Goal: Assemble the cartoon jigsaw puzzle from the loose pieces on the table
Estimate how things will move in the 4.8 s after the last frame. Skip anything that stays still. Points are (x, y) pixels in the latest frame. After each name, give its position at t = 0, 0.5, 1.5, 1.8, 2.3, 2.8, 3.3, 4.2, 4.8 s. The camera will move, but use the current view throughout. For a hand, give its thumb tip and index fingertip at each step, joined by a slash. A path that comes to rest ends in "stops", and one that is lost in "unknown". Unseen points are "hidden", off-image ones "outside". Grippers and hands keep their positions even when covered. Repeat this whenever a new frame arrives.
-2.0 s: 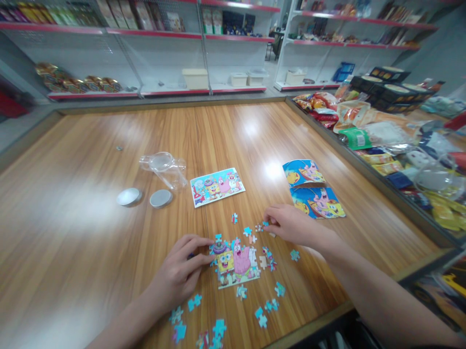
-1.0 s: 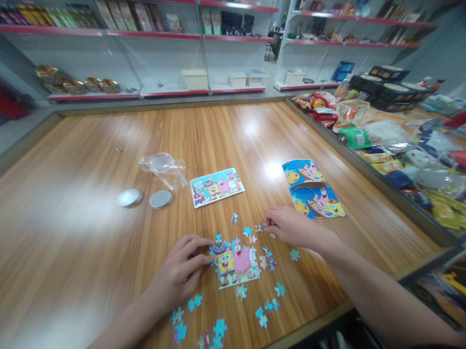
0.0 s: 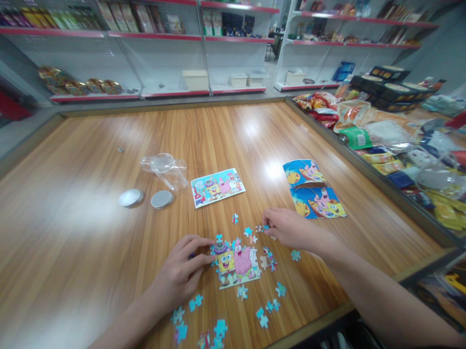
blue and pink jigsaw piece: (268, 252) (268, 252) (268, 252) (268, 252) (266, 251) (265, 250) (264, 246) (265, 240) (266, 240)
right hand: (269, 231)/(268, 228) (269, 231)/(268, 227) (269, 231)/(269, 227) (269, 231)/(269, 225) (273, 254)/(270, 247) (271, 253)/(269, 247) (270, 249)/(272, 245) (267, 233)/(269, 236) (269, 244)/(269, 239)

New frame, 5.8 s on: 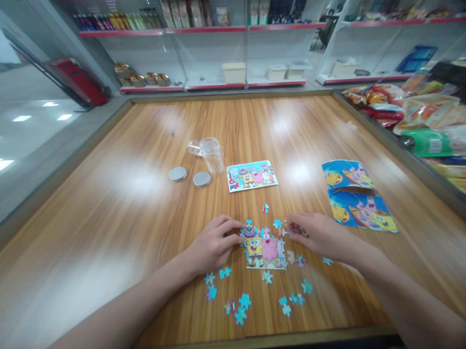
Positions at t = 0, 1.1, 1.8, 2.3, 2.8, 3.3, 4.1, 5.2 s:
pale blue patterned jigsaw piece: (210, 278) (210, 278) (216, 272) (218, 263) (222, 238) (235, 231) (241, 228) (240, 228)
turquoise jigsaw piece: hidden (220, 261) (220, 261) (224, 256) (229, 247) stops
left hand: (233, 239)/(246, 241) (204, 268)/(199, 268) (214, 274)/(210, 273) (215, 263)/(212, 264) (219, 239)/(219, 238) (233, 231)/(234, 229) (230, 237)/(244, 231) (223, 238)/(242, 234)
right hand: (293, 233)/(292, 232) (283, 234)/(288, 234) (283, 240)/(280, 238) stops

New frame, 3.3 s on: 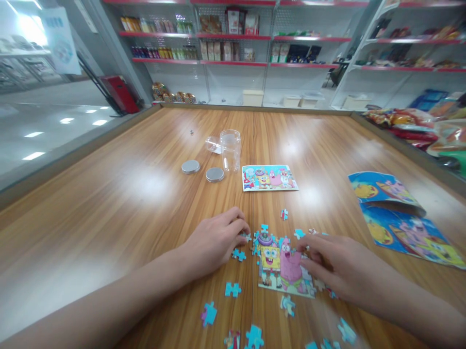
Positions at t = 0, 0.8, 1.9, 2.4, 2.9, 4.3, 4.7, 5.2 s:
turquoise jigsaw piece: (239, 255) (239, 255) (239, 255) (239, 255) (239, 255) (244, 249) (247, 246) (249, 246)
left hand: (243, 237)/(245, 235) (239, 243)/(258, 239) (231, 244)/(255, 242) (228, 241)/(250, 238) (234, 259)/(239, 250) (241, 255)/(240, 247) (246, 251)/(240, 242) (248, 254)/(248, 235)

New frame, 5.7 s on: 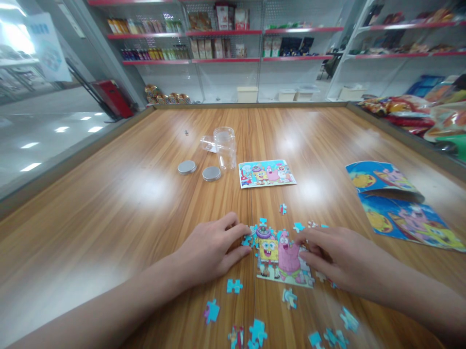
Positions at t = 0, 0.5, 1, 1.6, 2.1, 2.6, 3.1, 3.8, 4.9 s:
turquoise jigsaw piece: (248, 242) (248, 242) (249, 243) hidden hidden hidden hidden (246, 257) (248, 256)
left hand: (247, 249)/(249, 236) (244, 254)/(249, 236) (245, 251)/(247, 237) (247, 244)/(249, 240) (244, 240)/(249, 238) (243, 233)/(243, 236) (247, 231)/(249, 233) (250, 272)/(253, 249) (243, 260)/(244, 252)

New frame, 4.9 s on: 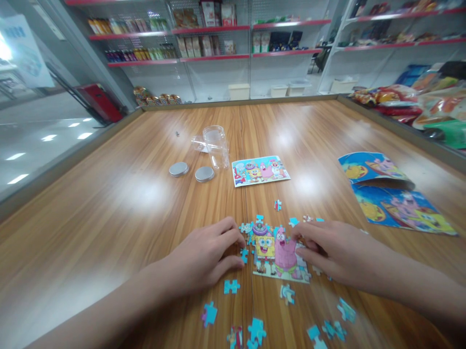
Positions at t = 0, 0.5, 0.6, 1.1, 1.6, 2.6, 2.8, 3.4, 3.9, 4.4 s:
left hand: (240, 260)/(240, 251) (240, 261)/(243, 251) (242, 259)/(244, 250) (246, 255)/(248, 246) (246, 260)/(255, 251) (243, 257)/(256, 247) (244, 256)/(254, 245) (247, 255)/(257, 246) (243, 260)/(255, 253) (241, 261)/(258, 254)
right hand: (302, 247)/(304, 250) (302, 247)/(301, 249) (301, 247)/(301, 249) (301, 247)/(300, 249) (300, 247)/(299, 248) (301, 248)/(300, 247) (299, 247)/(296, 245) (300, 249)/(282, 240) (300, 251)/(280, 243) (300, 247)/(281, 239)

